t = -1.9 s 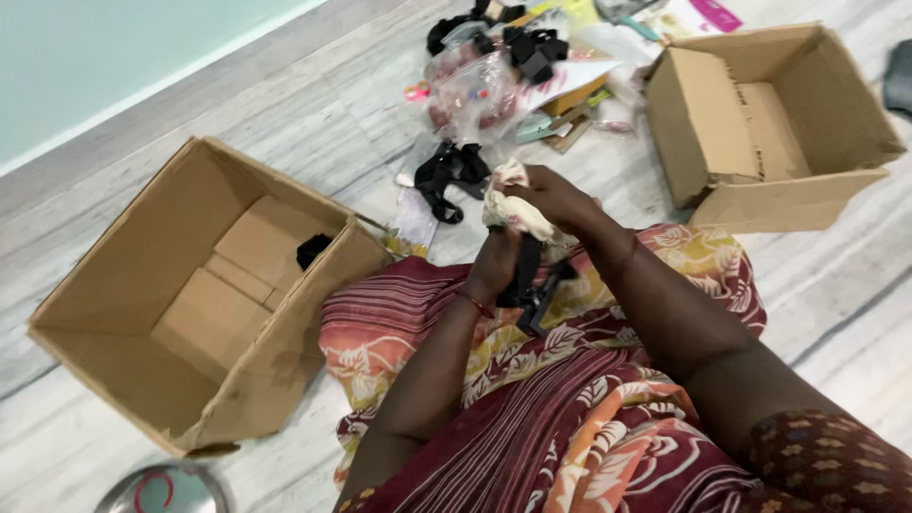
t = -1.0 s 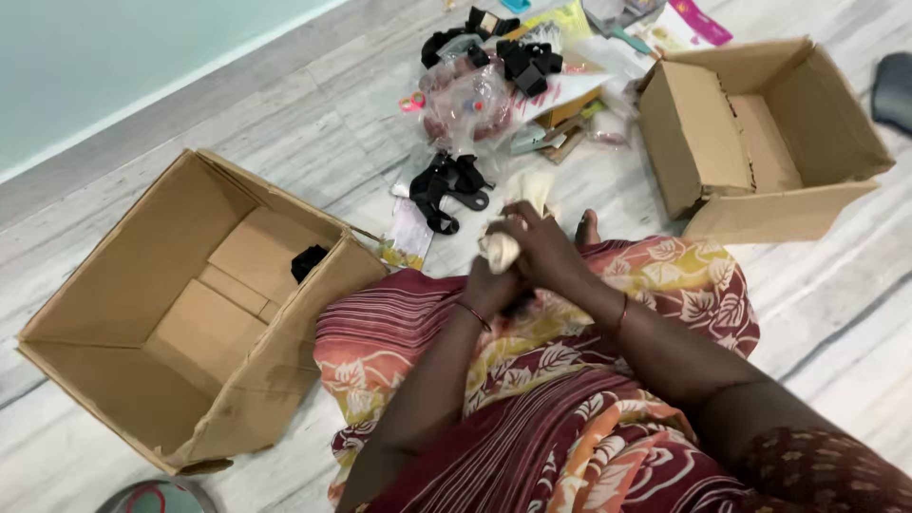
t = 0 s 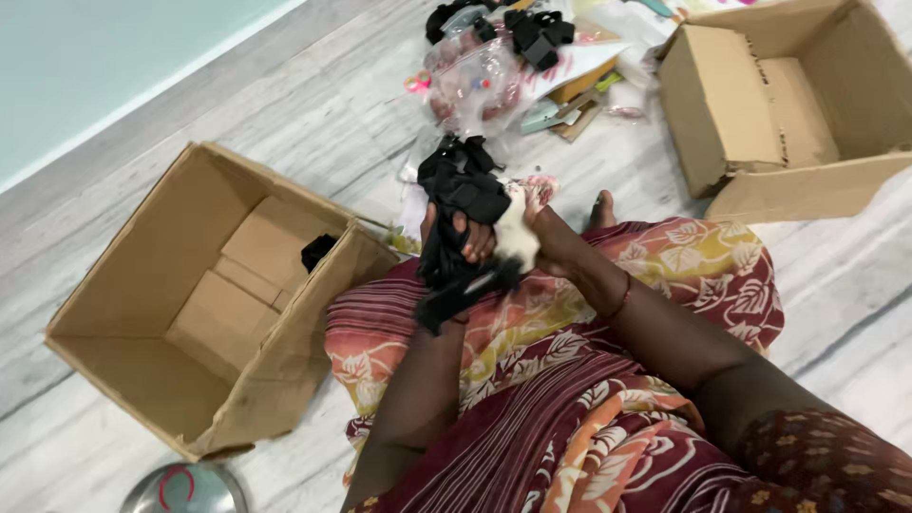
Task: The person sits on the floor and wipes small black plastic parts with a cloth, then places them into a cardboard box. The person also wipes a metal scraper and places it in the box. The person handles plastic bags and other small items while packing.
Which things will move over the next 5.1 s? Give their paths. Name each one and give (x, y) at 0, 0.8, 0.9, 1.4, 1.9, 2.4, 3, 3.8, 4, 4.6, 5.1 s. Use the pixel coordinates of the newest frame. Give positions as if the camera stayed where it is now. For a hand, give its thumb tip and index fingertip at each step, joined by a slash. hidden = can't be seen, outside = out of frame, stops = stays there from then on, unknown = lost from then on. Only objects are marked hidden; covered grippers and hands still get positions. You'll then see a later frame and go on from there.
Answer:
cream cloth: (522, 225) (541, 213) (539, 218) (546, 210) (545, 218) (572, 197) (518, 210) (537, 247) (537, 245) (541, 267) (547, 257)
black strap with plastic mount: (460, 242) (497, 248) (458, 222) (465, 228) (510, 273) (546, 255) (473, 210) (217, 277) (250, 317) (252, 344) (252, 344)
left hand: (427, 202)/(458, 228) (471, 202)/(488, 218) (428, 184)/(447, 204) (454, 190)/(473, 192) (509, 220)/(514, 222) (562, 244)/(565, 240) (480, 206)/(491, 204) (235, 273)/(225, 285) (266, 300)/(253, 312) (387, 164)/(381, 160) (446, 112)/(430, 92)
right hand: (504, 224)/(499, 199) (528, 193)/(521, 190) (539, 183)/(524, 185) (532, 198)/(533, 189) (530, 238)/(529, 221) (555, 188)/(562, 178) (511, 239)/(506, 221) (535, 234)/(534, 226) (536, 235)/(536, 231) (535, 268)/(526, 253) (546, 273)/(533, 255)

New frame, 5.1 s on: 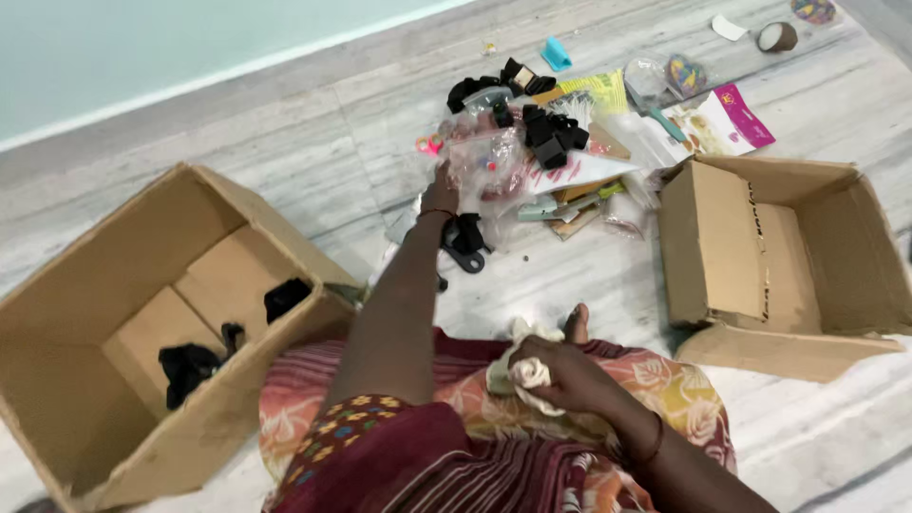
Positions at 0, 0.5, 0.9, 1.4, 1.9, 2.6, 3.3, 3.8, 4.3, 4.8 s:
cream cloth: (524, 368) (530, 361) (542, 363) (577, 331) (567, 351) (577, 280) (470, 308) (475, 300) (484, 293) (481, 314)
clear zip bag with reddish items: (477, 167) (477, 169) (429, 221) (491, 381) (469, 427) (391, 323) (391, 310) (389, 292) (412, 282) (425, 298)
left hand: (459, 173)/(449, 150) (447, 173)/(434, 155) (398, 199)/(399, 189) (457, 312)/(457, 305) (402, 338)/(457, 266) (420, 280)/(471, 271) (416, 281)/(462, 278) (416, 274)/(460, 273) (426, 277)/(474, 278) (435, 282)/(480, 273)
right hand: (519, 384)/(510, 361) (528, 383)/(514, 358) (540, 346)/(532, 328) (575, 297)/(574, 283) (563, 302)/(559, 279) (582, 272)/(578, 269) (455, 342)/(447, 314) (457, 328)/(450, 297) (473, 303)/(470, 272) (488, 313)/(494, 272)

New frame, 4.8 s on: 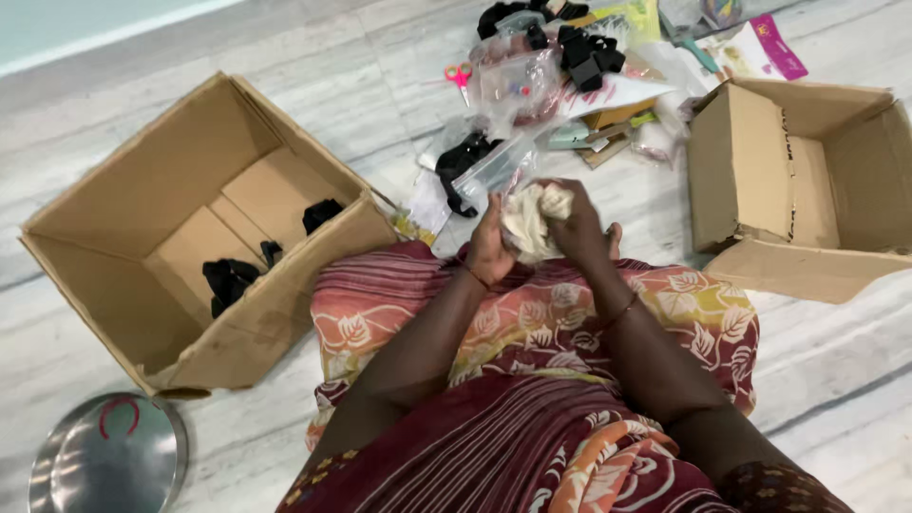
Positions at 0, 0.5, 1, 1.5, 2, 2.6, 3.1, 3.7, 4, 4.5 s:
cream cloth: (532, 218) (546, 207) (553, 196) (563, 224) (576, 218) (655, 198) (530, 227) (530, 214) (557, 200) (587, 186)
clear zip bag with reddish items: (499, 178) (509, 192) (519, 192) (531, 211) (541, 191) (487, 171) (503, 188) (522, 177) (520, 211) (552, 227)
left hand: (485, 193)/(523, 190) (491, 199)/(525, 200) (497, 201)/(530, 199) (501, 197)/(535, 209) (525, 219)/(519, 183) (443, 180)/(506, 158) (483, 199)/(531, 206) (502, 203)/(519, 206) (503, 207)/(527, 206) (524, 224)/(555, 217)
right hand: (538, 218)/(546, 177) (547, 200)/(558, 172) (549, 205)/(561, 179) (546, 220)/(544, 211) (556, 210)/(561, 200) (663, 156)/(673, 142) (527, 224)/(535, 193) (531, 236)/(517, 200) (561, 208)/(572, 173) (589, 183)/(589, 177)

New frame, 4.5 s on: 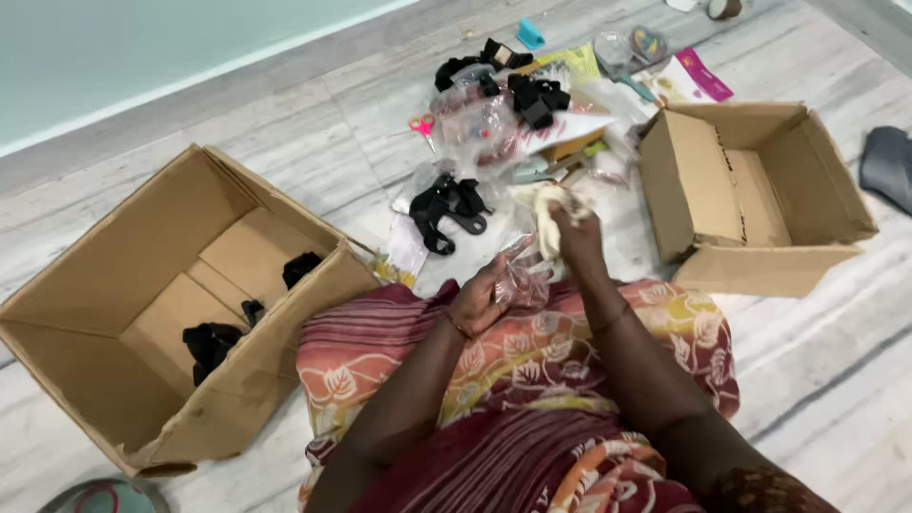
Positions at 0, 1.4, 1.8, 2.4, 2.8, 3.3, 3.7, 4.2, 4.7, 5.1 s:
cream cloth: (549, 214) (513, 250) (493, 249) (503, 225) (472, 261) (531, 245) (620, 221) (588, 200) (567, 223) (560, 234)
clear zip bag with reddish items: (522, 256) (489, 280) (485, 278) (489, 259) (443, 217) (250, 216) (262, 322) hidden hidden hidden
clear zip bag with dark items: (475, 128) (475, 128) (475, 128) (475, 128) (475, 128) (475, 128) (475, 128) (493, 133) (499, 123) (521, 152)
left hand: (494, 257)/(522, 247) (491, 249)/(492, 229) (464, 238)/(492, 231) (469, 244)/(491, 232) (437, 235)/(471, 218) (189, 245)/(205, 204) (330, 183)/(301, 165) (473, 140)/(473, 117) (464, 130)/(464, 126) (478, 142)/(473, 138)
right hand: (550, 211)/(549, 206) (516, 250)/(511, 224) (495, 261)/(486, 233) (500, 243)/(497, 217) (470, 289)/(464, 267) (548, 222)/(542, 237) (635, 202)/(613, 188) (592, 216)/(600, 167) (582, 226)/(587, 198) (566, 244)/(574, 199)

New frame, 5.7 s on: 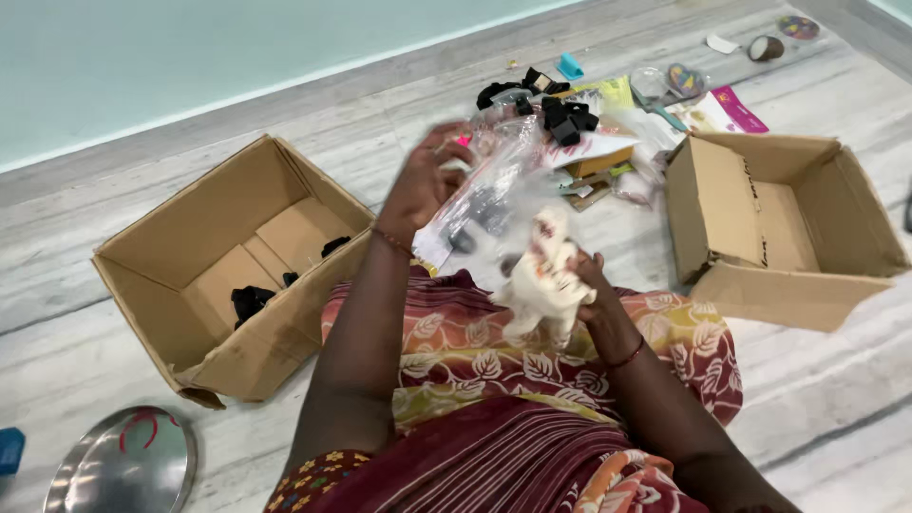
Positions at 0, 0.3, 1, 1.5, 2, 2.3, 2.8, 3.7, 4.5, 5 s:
cream cloth: (544, 281) (532, 272) (575, 185) (473, 232) (470, 246) (545, 239) (482, 260) (450, 254) (505, 209) (460, 254)
clear zip bag with dark items: (492, 185) (490, 192) (472, 204) (453, 201) (454, 199) (481, 207) (459, 221) (464, 207) (503, 252) (449, 205)
left hand: (446, 141)/(466, 130) (467, 223)/(504, 223) (476, 215)/(490, 205) (467, 224)/(487, 219) (461, 223)/(479, 225) (461, 221)/(486, 225) (464, 227)/(459, 217) (444, 224)/(488, 220) (490, 249)/(519, 247) (441, 226)/(479, 221)
right hand: (563, 255)/(544, 235) (560, 249)/(526, 239) (576, 185)/(611, 157) (472, 240)/(472, 211) (472, 260)/(479, 229) (553, 208)/(541, 202) (484, 238)/(481, 221) (462, 276)/(455, 241) (513, 233)/(510, 205) (474, 269)/(466, 240)

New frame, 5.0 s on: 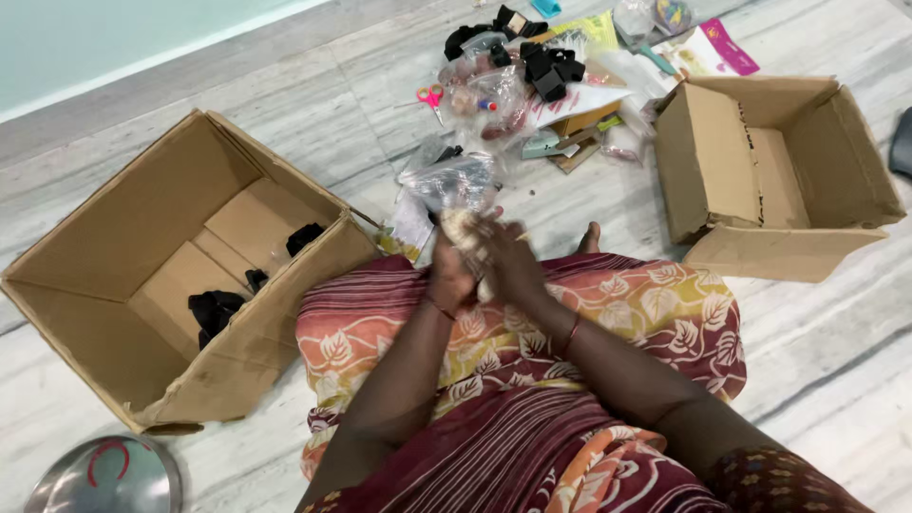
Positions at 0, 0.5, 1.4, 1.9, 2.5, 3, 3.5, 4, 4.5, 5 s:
cream cloth: (466, 239) (452, 284) (477, 237) (563, 201) (612, 191) (595, 192) (597, 194) (602, 189) (595, 208) (492, 216)
clear zip bag with dark items: (453, 188) (413, 179) (474, 186) (315, 158) (259, 246) stops
black strap harness: (449, 174) (449, 174) (449, 174) (449, 174) (465, 181) (478, 206) (510, 260) (516, 237) (492, 190) (526, 217)
left hand: (440, 207)/(483, 197) (388, 189)/(408, 154) (457, 205)/(497, 202) (316, 139)/(313, 134) (467, 203)/(457, 167) (506, 236)/(504, 227) (483, 239)/(480, 237) (489, 225)/(487, 221) (478, 157)/(484, 170) (474, 211)/(490, 214)
right hand: (483, 255)/(472, 223) (450, 300)/(432, 269) (488, 253)/(477, 221) (566, 181)/(563, 167) (634, 164)/(628, 150) (611, 171)/(607, 157) (618, 171)/(614, 158) (624, 166)/(618, 155) (625, 175)/(614, 162) (502, 247)/(500, 217)

